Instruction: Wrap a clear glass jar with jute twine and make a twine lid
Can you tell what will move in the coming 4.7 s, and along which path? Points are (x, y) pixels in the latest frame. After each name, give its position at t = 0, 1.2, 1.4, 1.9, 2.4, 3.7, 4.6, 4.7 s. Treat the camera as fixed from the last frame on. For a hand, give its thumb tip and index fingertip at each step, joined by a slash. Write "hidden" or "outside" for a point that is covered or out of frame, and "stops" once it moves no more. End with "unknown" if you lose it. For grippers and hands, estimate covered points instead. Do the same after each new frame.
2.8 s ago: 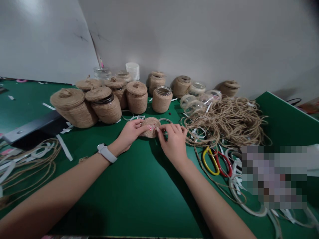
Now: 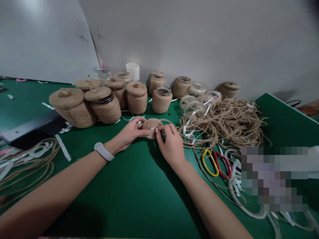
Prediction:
left hand: (153, 132)/(148, 122) (155, 131)/(151, 129) (155, 133)/(152, 128) (152, 127)/(151, 126) (153, 123)/(153, 124) (154, 128)/(153, 128) (154, 129)/(149, 124) (153, 128)/(149, 121)

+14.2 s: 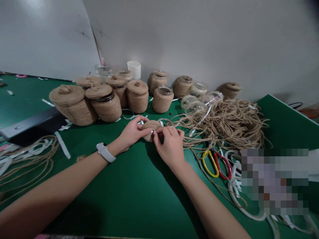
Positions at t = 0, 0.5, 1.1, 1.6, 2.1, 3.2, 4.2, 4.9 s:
round twine-covered lid: (152, 131) (154, 128) (153, 133) (151, 127) (154, 128) (153, 130) (148, 123) (148, 124)
left hand: (155, 130)/(149, 123) (151, 128)/(151, 123) (157, 132)/(157, 129) (155, 128)/(154, 124) (156, 131)/(156, 127) (156, 134)/(153, 126) (152, 124)/(148, 120) (152, 125)/(149, 120)
right hand: (156, 132)/(156, 135) (160, 130)/(158, 130) (159, 130)/(156, 131) (158, 130)/(158, 132) (159, 130)/(159, 135) (159, 130)/(159, 130) (160, 129)/(168, 132) (157, 129)/(157, 132)

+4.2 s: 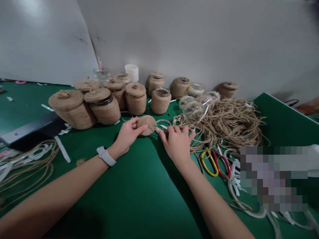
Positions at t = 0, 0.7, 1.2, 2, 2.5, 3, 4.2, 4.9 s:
round twine-covered lid: (147, 125) (147, 125) (152, 128) (153, 132) (153, 134) (150, 132) (152, 133) (153, 134)
left hand: (150, 126)/(147, 121) (151, 126)/(147, 121) (151, 135)/(146, 130) (152, 126)/(153, 122) (154, 129)/(154, 123) (153, 134)/(152, 123) (154, 136)/(154, 123) (156, 138)/(156, 124)
right hand: (159, 130)/(167, 133) (156, 131)/(156, 133) (153, 134)/(154, 137) (157, 130)/(158, 132) (156, 131)/(157, 134) (156, 131)/(156, 130) (156, 131)/(156, 134) (155, 131)/(156, 135)

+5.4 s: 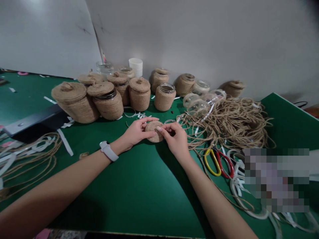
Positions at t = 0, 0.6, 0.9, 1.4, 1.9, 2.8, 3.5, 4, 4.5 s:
scissors with yellow and red handles: (218, 160) (218, 160) (218, 160) (218, 160) (218, 160) (216, 156) (215, 158) (245, 154) hidden
jute twine strand: (169, 121) (169, 121) (169, 122) (169, 121) (167, 121) (170, 131) stops
left hand: (159, 134)/(159, 120) (157, 134)/(159, 121) (157, 132)/(159, 120) (157, 130)/(156, 119) (156, 128)/(155, 119) (159, 128)/(155, 123) (158, 122)/(155, 121) (151, 114)/(156, 120) (151, 115)/(156, 120)
right hand: (159, 127)/(160, 130) (159, 128)/(160, 131) (158, 130)/(159, 132) (159, 129)/(159, 132) (157, 131)/(155, 131) (216, 156)/(219, 147) (220, 163)/(217, 153) (238, 160)/(230, 143) unknown

